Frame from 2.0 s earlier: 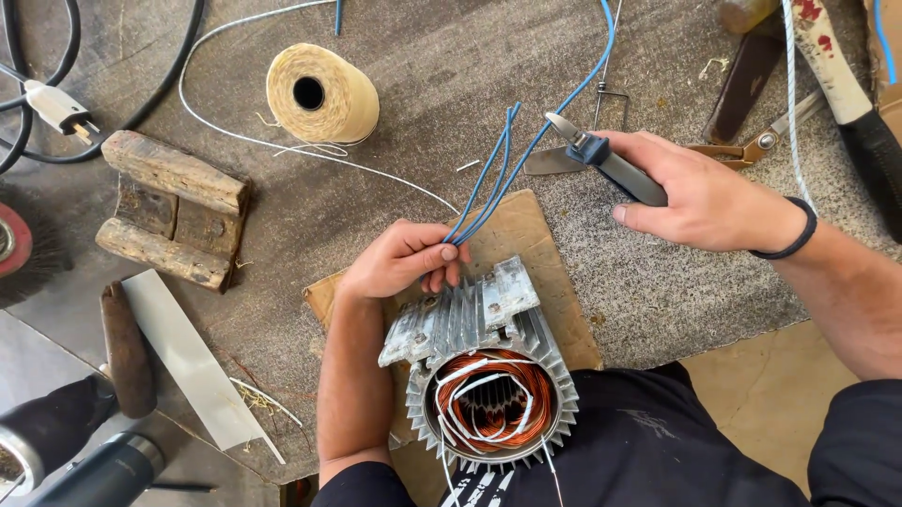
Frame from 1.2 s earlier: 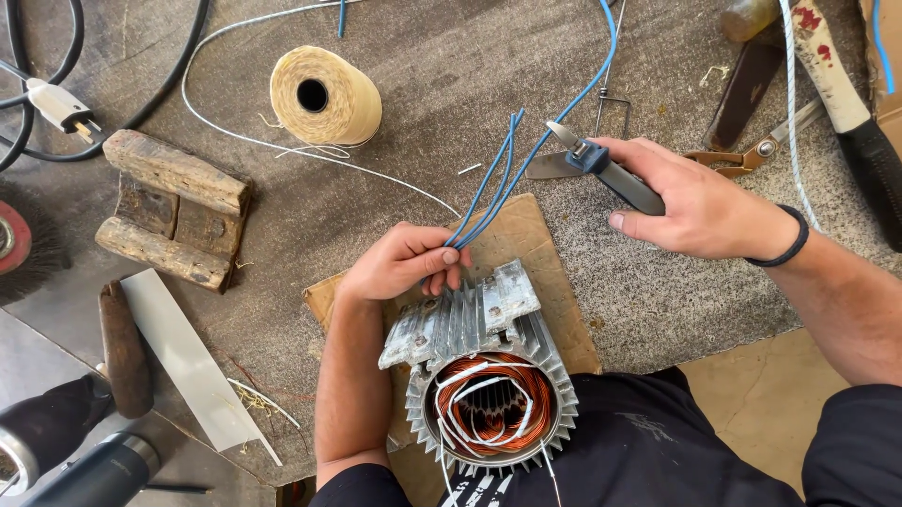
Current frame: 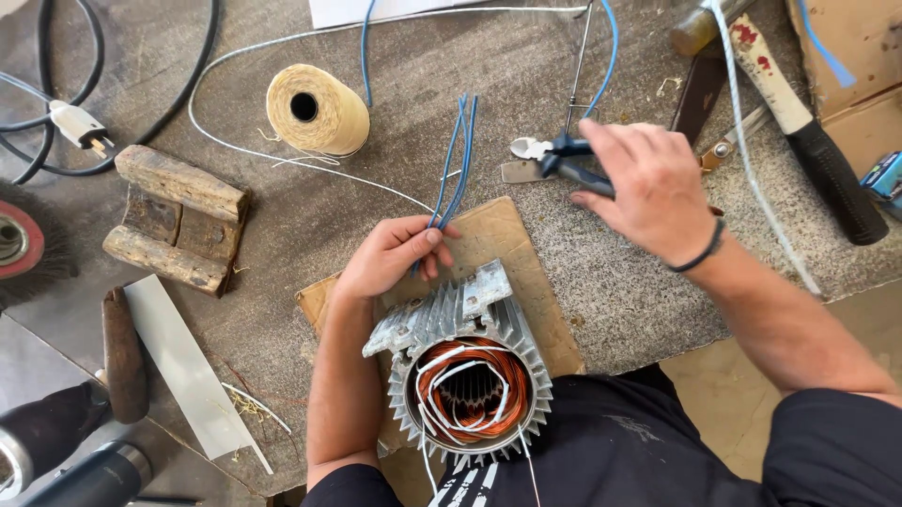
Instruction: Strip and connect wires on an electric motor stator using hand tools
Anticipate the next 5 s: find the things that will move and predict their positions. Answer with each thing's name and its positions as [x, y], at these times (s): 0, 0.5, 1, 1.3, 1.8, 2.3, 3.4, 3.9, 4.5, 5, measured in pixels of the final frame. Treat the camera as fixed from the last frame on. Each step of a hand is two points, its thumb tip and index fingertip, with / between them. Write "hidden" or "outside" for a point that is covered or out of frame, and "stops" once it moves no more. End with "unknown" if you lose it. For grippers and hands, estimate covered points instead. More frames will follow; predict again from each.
short blue wire: [467, 166] [447, 169] [438, 179] [475, 188] [422, 254] [437, 282] outside outside [626, 400] [613, 423]
short blue wire: [448, 163] [472, 173] [487, 191] [488, 181] [430, 228] [397, 247] [452, 238] stops
short blue wire: [462, 163] [479, 172] [491, 184] [489, 175] [433, 239] [441, 250] [456, 236] stops
left hand: [438, 235]/[456, 239] [440, 231]/[463, 220] [440, 228]/[455, 229] [448, 237]/[454, 251] [410, 249]/[432, 243] [408, 291]/[418, 250] outside outside [581, 465]/[560, 472] [588, 466]/[557, 474]
right hand: [573, 192]/[581, 127] [452, 216]/[435, 195] [459, 214]/[450, 194] [459, 224]/[453, 212] [450, 261]/[460, 244] [455, 277]/[444, 262] [753, 399]/[723, 365] outside outside [643, 414]/[634, 380]

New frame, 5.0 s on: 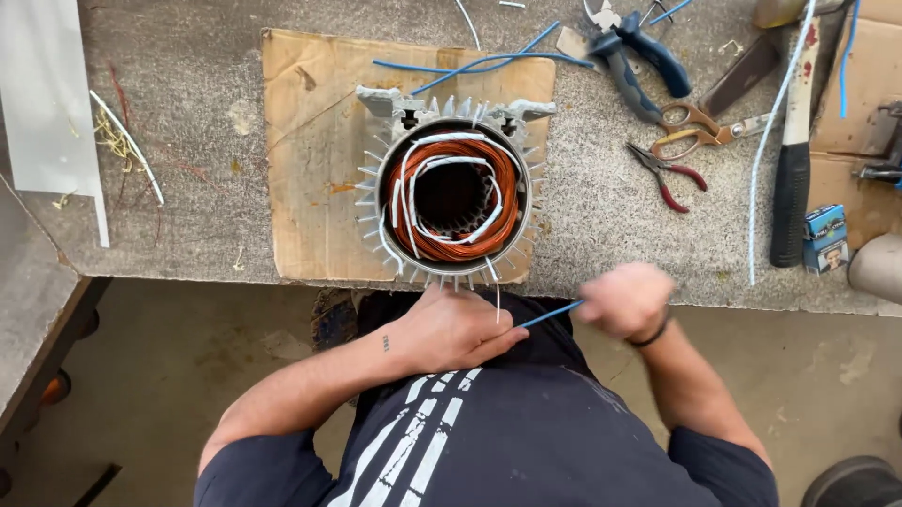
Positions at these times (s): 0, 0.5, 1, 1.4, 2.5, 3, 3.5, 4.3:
blue-handled cutting pliers: [626, 48] [626, 48] [626, 48] [626, 48] [626, 48] [626, 48] [755, 244] [624, 295]
short blue wire: [552, 313] [634, 277] [577, 297] [541, 306] [607, 251] [602, 280] [628, 282] [651, 285]
left hand: [524, 333]/[481, 338] [531, 310]/[502, 314] [498, 320]/[478, 328] [517, 316]/[493, 323] [615, 263]/[632, 281] [596, 288]/[590, 308] [613, 293]/[608, 307] [649, 289]/[633, 306]
right hand: [576, 319]/[576, 292] [546, 332]/[553, 299] [661, 288]/[664, 273] [571, 348]/[570, 321] [571, 281]/[558, 292] [626, 115]/[678, 50] [702, 256]/[684, 237] [596, 301]/[627, 242]

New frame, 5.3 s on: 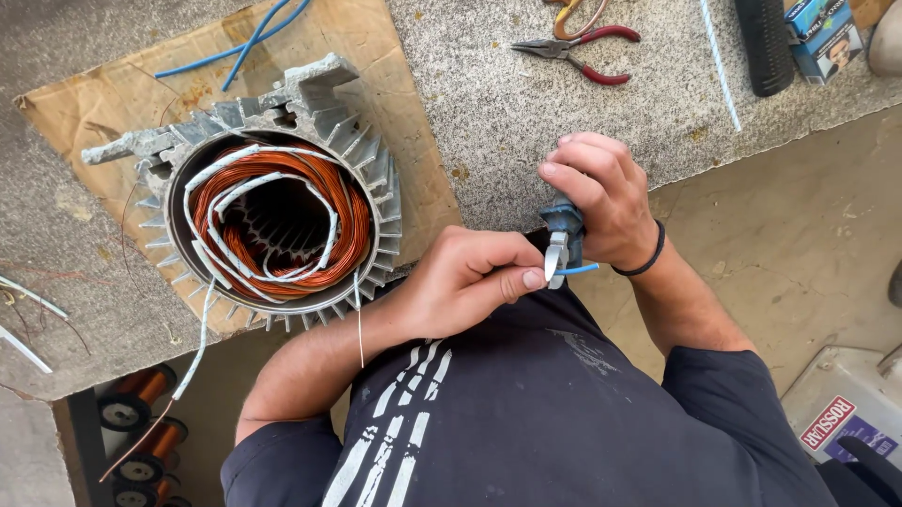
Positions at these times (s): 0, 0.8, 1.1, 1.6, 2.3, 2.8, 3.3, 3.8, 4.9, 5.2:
blue-handled cutting pliers: [562, 234] [546, 278] [544, 274] [542, 277] [543, 283] [531, 307] [629, 311] [570, 150] [497, 171] [497, 171]
short blue wire: [555, 272] [559, 307] [554, 309] [555, 311] [550, 318] [542, 343] [423, 325] [46, 450] [173, 153] [200, 144]
left hand: [544, 271]/[544, 282] [538, 313]/[543, 316] [535, 317]/[538, 314] [522, 323]/[533, 308] [532, 320]/[534, 331] [524, 348]/[531, 354] [427, 382]/[443, 379] outside [211, 138]/[213, 134] [234, 137]/[220, 143]
right hand: [535, 211]/[539, 164] [514, 300]/[520, 254] [524, 270]/[519, 256] [524, 260]/[517, 259] [518, 260]/[520, 270] [503, 323]/[504, 303] [582, 316]/[611, 300] [566, 170]/[562, 105] [216, 144]/[211, 111] [222, 130]/[255, 102]

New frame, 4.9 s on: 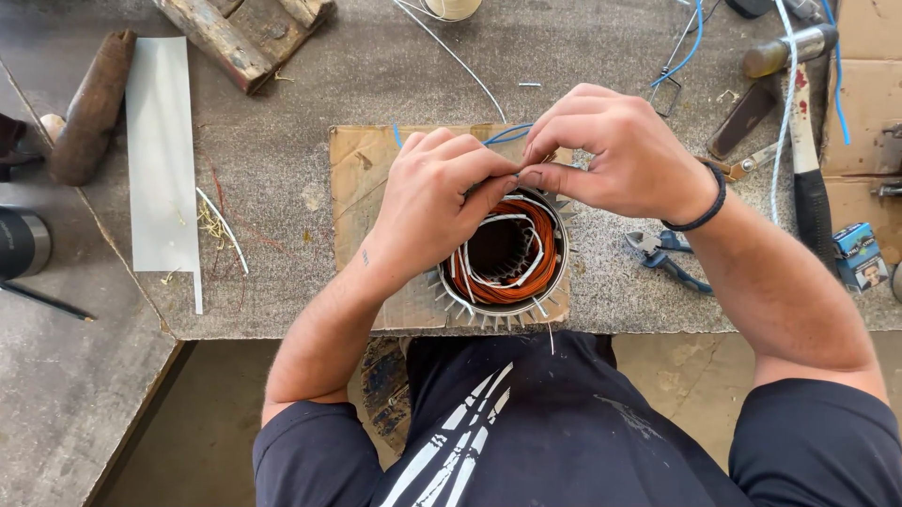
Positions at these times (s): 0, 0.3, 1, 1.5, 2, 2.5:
short blue wire: [486, 179] [498, 180] [401, 166] [398, 158] [396, 165] [406, 171]
left hand: [516, 178]/[510, 177] [525, 182]/[507, 183] [532, 184]/[508, 198] [522, 185]/[494, 200] [520, 194]/[497, 202] [537, 195]/[506, 204]
right hand: [521, 181]/[525, 165] [523, 176]/[541, 168] [535, 176]/[565, 196] [547, 177]/[525, 167] [542, 180]/[545, 179] [554, 197]/[565, 207]

